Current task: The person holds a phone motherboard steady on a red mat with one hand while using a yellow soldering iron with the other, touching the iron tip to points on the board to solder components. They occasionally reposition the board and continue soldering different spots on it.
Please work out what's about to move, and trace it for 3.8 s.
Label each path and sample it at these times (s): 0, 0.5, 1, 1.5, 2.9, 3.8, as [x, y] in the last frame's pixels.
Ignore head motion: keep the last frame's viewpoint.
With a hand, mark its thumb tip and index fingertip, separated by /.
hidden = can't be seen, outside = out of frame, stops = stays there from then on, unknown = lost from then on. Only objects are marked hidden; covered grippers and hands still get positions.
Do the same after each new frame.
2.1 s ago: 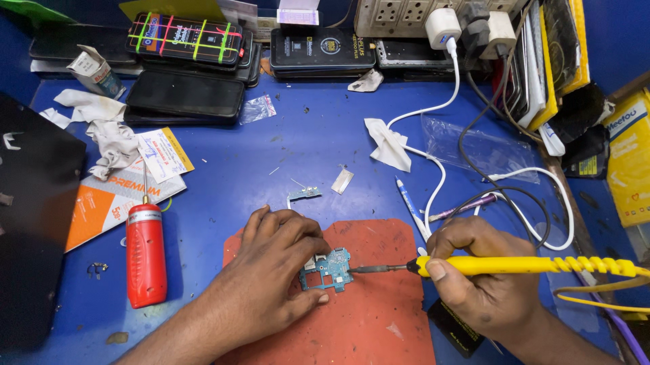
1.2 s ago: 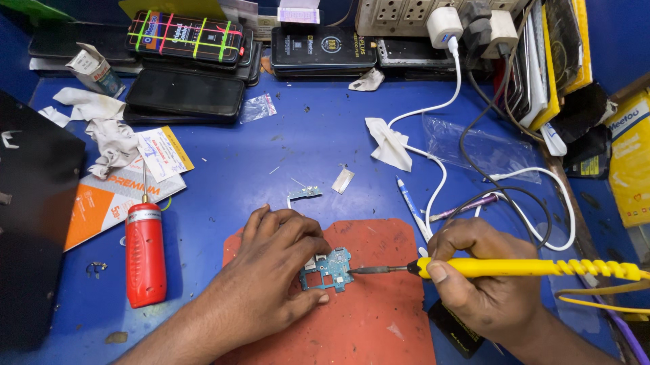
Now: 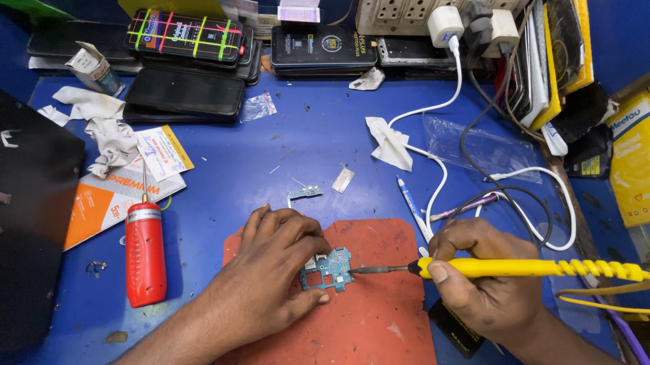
yellow soldering iron: [490, 268] [489, 267] [489, 267] [489, 268] [472, 245] [462, 245]
blue phone motherboard: [329, 270] [329, 269] [329, 269] [329, 269] [325, 263] [320, 260]
white paper slip: [301, 2] [301, 2] [301, 2] [301, 2] [301, 2] outside
left hand: [324, 301]/[326, 252] [324, 301]/[326, 252] [324, 301]/[326, 253] [324, 301]/[326, 252] [315, 267]/[316, 226] outside
right hand: [436, 262]/[443, 256] [437, 262]/[444, 257] [436, 262]/[444, 256] [437, 263]/[444, 258] [421, 242]/[428, 239] [416, 241]/[423, 240]

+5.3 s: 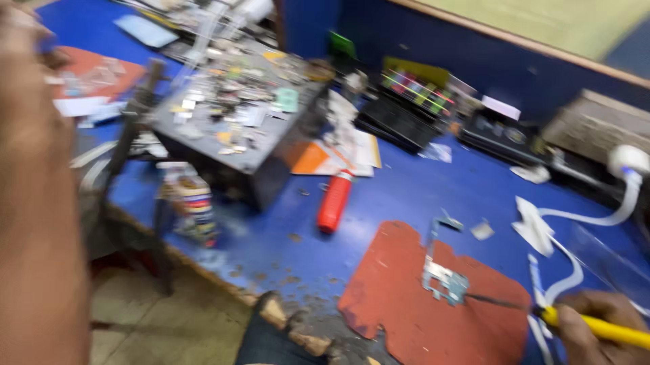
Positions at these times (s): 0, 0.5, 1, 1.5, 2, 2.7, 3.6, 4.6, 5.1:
yellow soldering iron: [584, 324] [612, 360] outside outside stops
blue phone motherboard: [446, 282] [453, 292] [437, 311] stops
left hand: [68, 7]/outside [463, 290]/[471, 262] [426, 328]/[436, 292] [427, 331]/[437, 294] stops
right hand: [565, 304]/[566, 308] [557, 329]/[565, 331] [566, 363]/outside outside outside stops

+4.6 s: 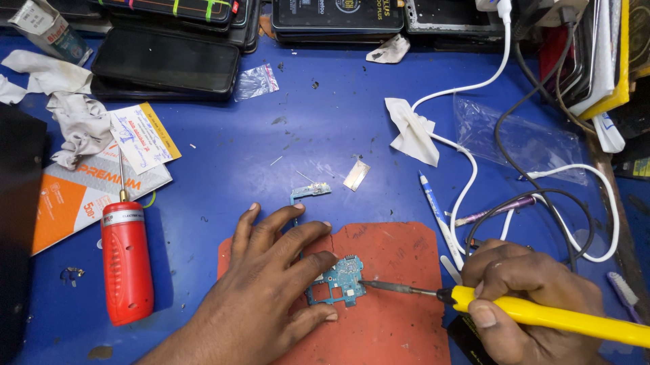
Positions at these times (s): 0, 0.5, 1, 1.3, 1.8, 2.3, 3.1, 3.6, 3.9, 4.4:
yellow soldering iron: [518, 311] [519, 313] [518, 313] [518, 313] [521, 320] [518, 332] [509, 331] stops
blue phone motherboard: [339, 280] [339, 280] [339, 280] [339, 281] [339, 281] [348, 301] stops
left hand: [335, 322]/[331, 266] [336, 321]/[331, 266] [336, 322]/[331, 266] [337, 321]/[331, 266] [336, 320]/[330, 266] [312, 320]/[354, 293] [319, 311]/[346, 282] stops
right hand: [473, 294]/[489, 289] [474, 298]/[489, 291] [475, 298]/[491, 290] [476, 300]/[491, 293] [480, 305]/[494, 295] [486, 332]/[495, 310] [468, 330]/[482, 310] stops

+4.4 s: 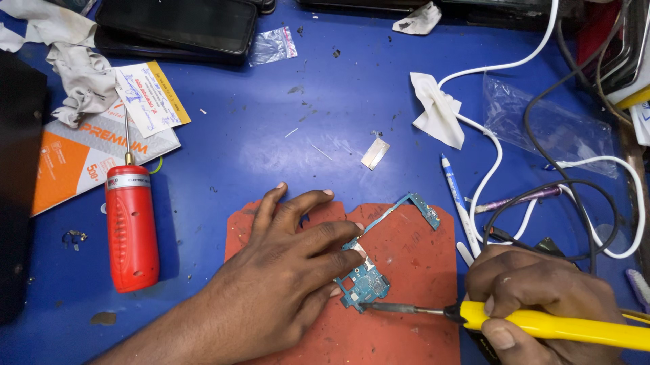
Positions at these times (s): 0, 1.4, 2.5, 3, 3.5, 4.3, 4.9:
yellow soldering iron: [528, 323] [558, 304] [558, 283] [547, 293] [528, 292] [525, 287] [521, 282]
blue phone motherboard: [363, 281] [351, 270] [330, 268] [348, 280] stops
left hand: [325, 290]/[355, 264] [330, 289]/[345, 246] [299, 290]/[350, 243] [347, 324]/[343, 242] [341, 324]/[335, 255] [337, 323]/[331, 256] [335, 323]/[333, 255]
right hand: [483, 318]/[498, 299] [533, 296]/[541, 279] [511, 268]/[519, 258] [503, 278]/[517, 267] [485, 279]/[498, 265] [483, 273]/[495, 261] [482, 267]/[493, 257]

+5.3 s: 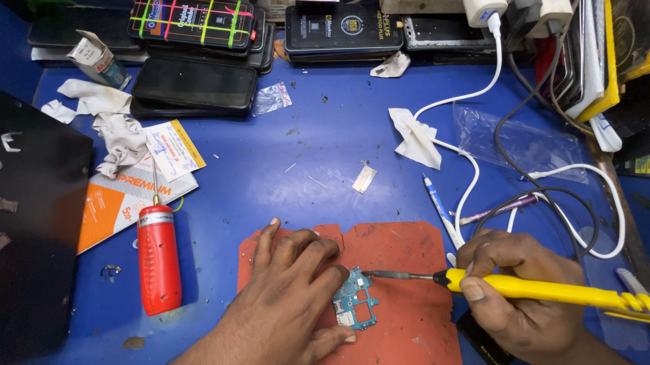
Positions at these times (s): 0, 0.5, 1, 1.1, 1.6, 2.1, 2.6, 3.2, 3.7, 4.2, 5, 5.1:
yellow soldering iron: [508, 287] [508, 284] [522, 270] [524, 264] [520, 240] [556, 244] [552, 271] [527, 283] [527, 291] [524, 286] [517, 282] [518, 280]
blue phone motherboard: [352, 300] [352, 297] [350, 285] [349, 281] [349, 279] [367, 277] [370, 285] [369, 295] stops
left hand: [346, 343]/[339, 276] [346, 337]/[337, 271] [344, 323]/[343, 257] [334, 322]/[344, 257] [342, 324]/[349, 248] [323, 268]/[356, 259] [340, 304]/[350, 271] [331, 289]/[340, 288] [316, 297]/[332, 287] [313, 295]/[330, 285] [336, 299]/[331, 283] [335, 299]/[330, 284]
right hand: [468, 276]/[478, 267] [470, 272]/[478, 264] [465, 260]/[474, 255] [466, 255]/[475, 252] [468, 237]/[475, 231] [498, 233]/[503, 229] [511, 260]/[523, 252] [487, 273]/[498, 266] [474, 282]/[484, 273] [467, 276]/[479, 270] [466, 273]/[477, 268] [466, 270]/[477, 267]

